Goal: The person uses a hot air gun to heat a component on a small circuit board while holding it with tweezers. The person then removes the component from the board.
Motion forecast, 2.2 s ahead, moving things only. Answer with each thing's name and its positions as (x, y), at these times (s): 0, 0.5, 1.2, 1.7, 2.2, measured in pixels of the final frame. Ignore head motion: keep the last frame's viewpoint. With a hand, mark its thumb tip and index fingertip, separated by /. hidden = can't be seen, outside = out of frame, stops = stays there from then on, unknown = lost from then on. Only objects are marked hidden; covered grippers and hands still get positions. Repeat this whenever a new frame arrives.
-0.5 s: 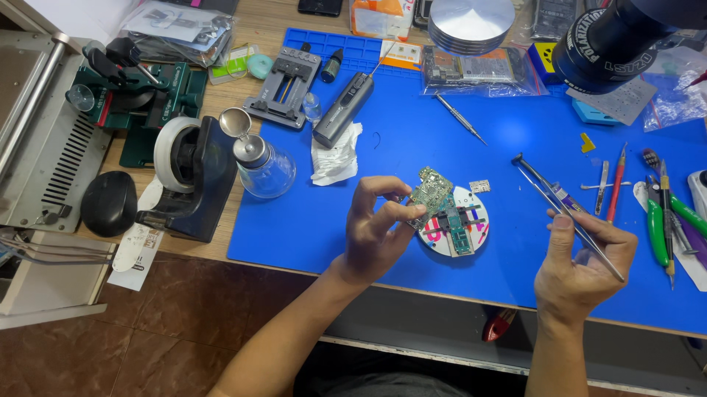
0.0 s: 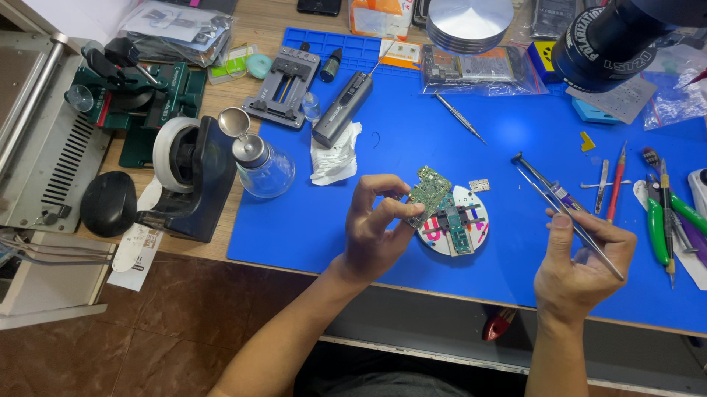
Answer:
small green circuit board: (428, 195) (437, 202) (445, 214) (438, 219) (448, 203)
metal tweezers: (571, 224) (551, 232) (488, 187) (505, 192) (484, 206)
left hand: (413, 204)/(416, 211) (417, 206)/(413, 207) (433, 207)/(427, 218) (425, 193)/(433, 185) (423, 197)/(433, 191)
right hand: (561, 213)/(582, 215) (541, 231)/(557, 226) (451, 239)/(468, 188) (470, 219)/(477, 196) (462, 218)/(461, 213)

